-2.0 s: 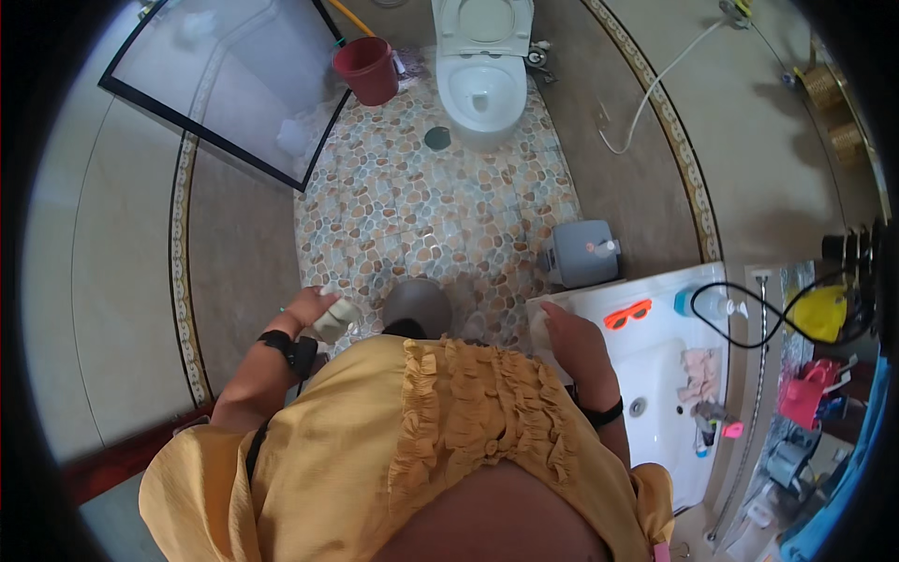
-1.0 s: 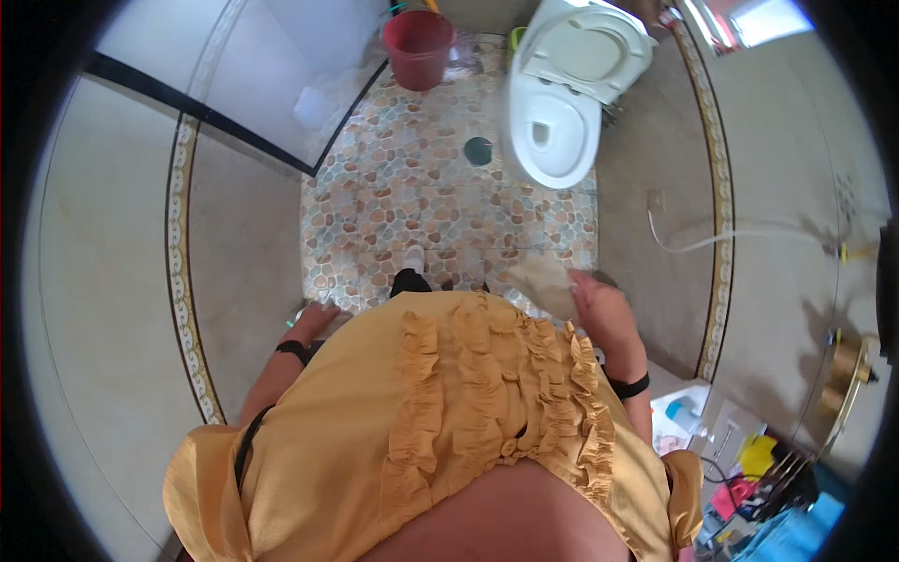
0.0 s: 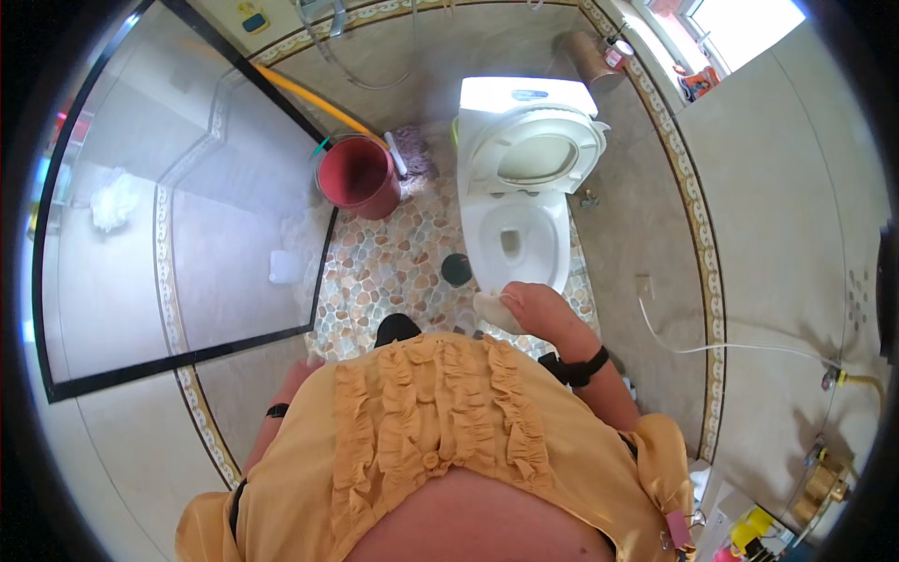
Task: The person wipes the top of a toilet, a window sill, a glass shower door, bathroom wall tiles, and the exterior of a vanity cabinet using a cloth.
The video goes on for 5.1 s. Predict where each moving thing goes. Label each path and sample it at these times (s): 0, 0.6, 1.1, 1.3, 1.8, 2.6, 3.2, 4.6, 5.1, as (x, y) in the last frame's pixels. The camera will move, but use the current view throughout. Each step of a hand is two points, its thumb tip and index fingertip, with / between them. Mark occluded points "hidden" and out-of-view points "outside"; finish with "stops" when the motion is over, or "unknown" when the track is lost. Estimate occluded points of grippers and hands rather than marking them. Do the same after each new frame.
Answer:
white cloth: (336, 345) (354, 189) (469, 112) (473, 111) (502, 92) (506, 89) (505, 88) (496, 77) (495, 74)
pale yellow cloth: (496, 311) (493, 239) (518, 253) (523, 258) (534, 220) (550, 139) (552, 203) (513, 324) hidden
white toilet lid and seat: (537, 152) (537, 152) (537, 152) (537, 152) (537, 152) (537, 156) (541, 175) (531, 240) (521, 250)
left hand: (323, 362)/(321, 371) (351, 171)/(359, 178) (461, 136)/(479, 117) (463, 131)/(482, 114) (494, 100)/(505, 86) (507, 86)/(500, 88) (507, 85)/(498, 85) (500, 79)/(492, 77) (497, 77)/(492, 75)
right hand: (506, 299)/(512, 302) (511, 239)/(513, 247) (530, 261)/(527, 263) (538, 270)/(534, 273) (538, 231)/(536, 236) (570, 139)/(566, 106) (560, 202)/(576, 173) (528, 328)/(547, 316) (522, 321)/(519, 336)

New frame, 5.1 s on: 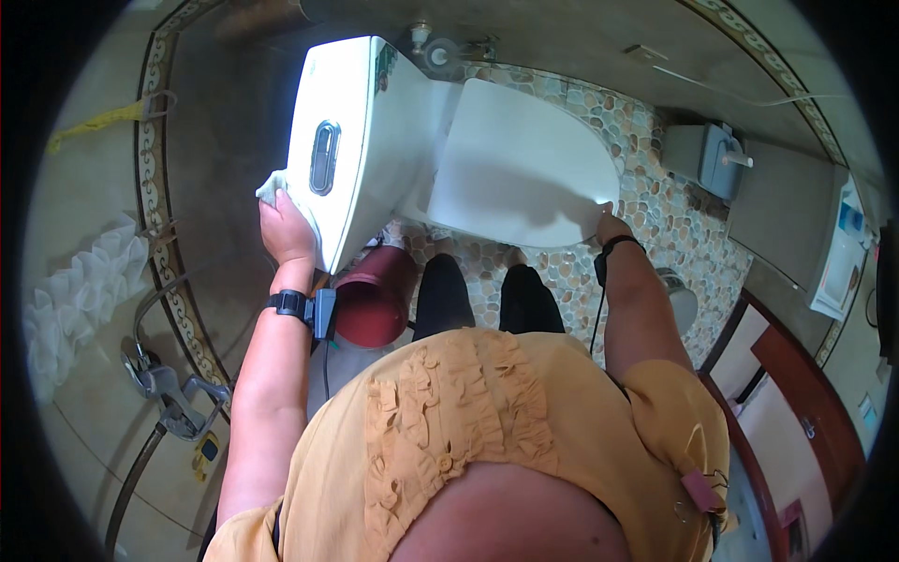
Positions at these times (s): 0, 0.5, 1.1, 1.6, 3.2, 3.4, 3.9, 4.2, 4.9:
white cloth: (274, 187) (267, 193) (279, 184) (291, 174) (280, 179) (280, 180) (271, 188) (267, 201) (276, 187)
pale yellow cloth: hidden hidden (582, 262) (403, 78) (377, 286) (409, 249) (395, 104) (432, 94) (447, 94)
left hand: (279, 191)/(274, 187) (273, 194)/(269, 186) (285, 186)/(281, 189) (295, 178)/(290, 181) (289, 180)/(281, 180) (286, 184)/(279, 182) (280, 190)/(275, 180) (275, 203)/(272, 188) (285, 191)/(281, 178)
right hand: (600, 209)/(610, 215) (592, 227)/(604, 199) (574, 250)/(579, 251) (376, 106)/(368, 82) (378, 262)/(372, 263) (417, 212)/(409, 200) (391, 93)/(406, 59) (412, 90)/(422, 72) (439, 116)/(441, 103)

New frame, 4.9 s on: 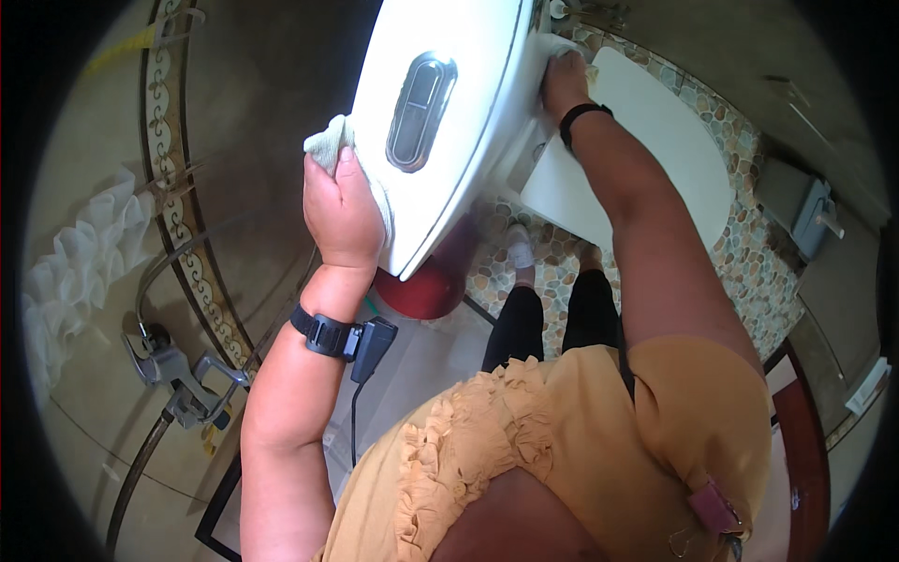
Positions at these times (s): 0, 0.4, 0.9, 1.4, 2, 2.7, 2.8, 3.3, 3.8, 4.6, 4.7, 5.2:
white cloth: (330, 142) (328, 145) (329, 135) (324, 135) (317, 145) (356, 134) (359, 136) (368, 131) (385, 129) (316, 78) (299, 18) outside
pale yellow cloth: (565, 56) (542, 125) (468, 279) (648, 154) (716, 204) (565, 181) (602, 157) (635, 47) hidden hidden hidden hidden
left hand: (344, 150)/(339, 128) (340, 154)/(334, 133) (343, 147)/(331, 134) (340, 142)/(336, 122) (332, 150)/(328, 129) (363, 147)/(351, 138) (365, 148)/(353, 141) (373, 140)/(362, 135) (393, 139)/(379, 133) (285, 65)/(289, 45) outside unknown
right hand: (550, 79)/(556, 66) (512, 144)/(510, 128) (486, 252)/(483, 247) (570, 183)/(591, 149) (686, 191)/(702, 179) (588, 188)/(576, 179) (612, 130)/(611, 129) outside unknown

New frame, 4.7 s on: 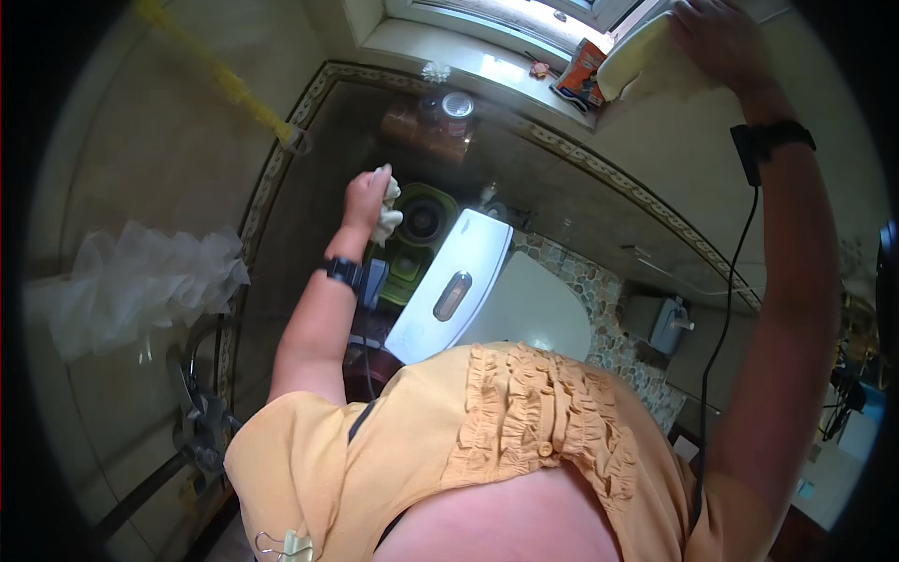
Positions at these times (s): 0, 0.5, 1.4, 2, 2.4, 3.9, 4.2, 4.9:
white cloth: (386, 208) (414, 148) (387, 76) (408, 85) (447, 155) (388, 146) (424, 121) (451, 140)
diffuser bottle with white flower: (430, 107) (426, 107) (402, 32) (416, 29) (411, 29) (411, 29) hidden hidden
pink air freshener jar: (455, 112) (455, 112) (455, 112) (455, 112) (452, 112) (479, 50) stops
left hand: (387, 171)/(393, 186) (431, 121)/(421, 96) (413, 38)/(400, 24) (433, 56)/(396, 35) (468, 126)/(431, 95) (341, 116)/(360, 118) (459, 133)/(461, 120) (456, 152)/(460, 138)

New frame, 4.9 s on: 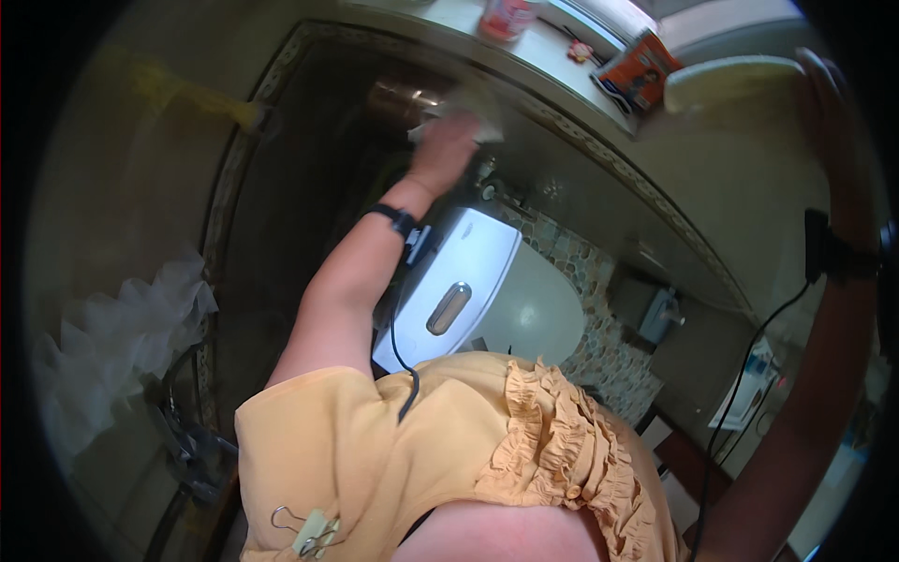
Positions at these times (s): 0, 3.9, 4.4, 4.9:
white cloth: (461, 121) (464, 143) (487, 176) (444, 92)
left hand: (465, 135)/(472, 119) (469, 145)/(478, 145) (456, 138)/(473, 140) (451, 126)/(447, 111)

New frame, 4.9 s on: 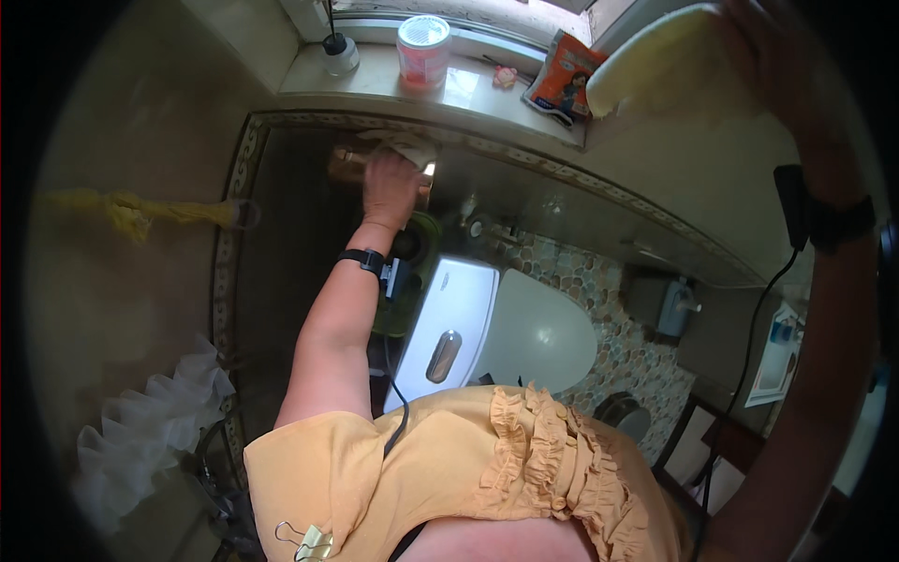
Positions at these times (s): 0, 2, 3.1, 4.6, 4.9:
white cloth: (403, 146) (389, 148) (350, 165) (359, 216) (333, 246)
pale yellow cloth: (660, 65) hidden (668, 63) (681, 81) (667, 71)
diffuser bottle with white flower: (339, 55) (339, 55) (335, 123) (374, 138) (374, 138)
pink air freshener jar: (423, 52) (419, 136) stops
left hand: (417, 177)/(411, 164) (423, 155)/(376, 141) (356, 127)/(333, 110) (313, 177)/(321, 179) (301, 228)/(312, 216)

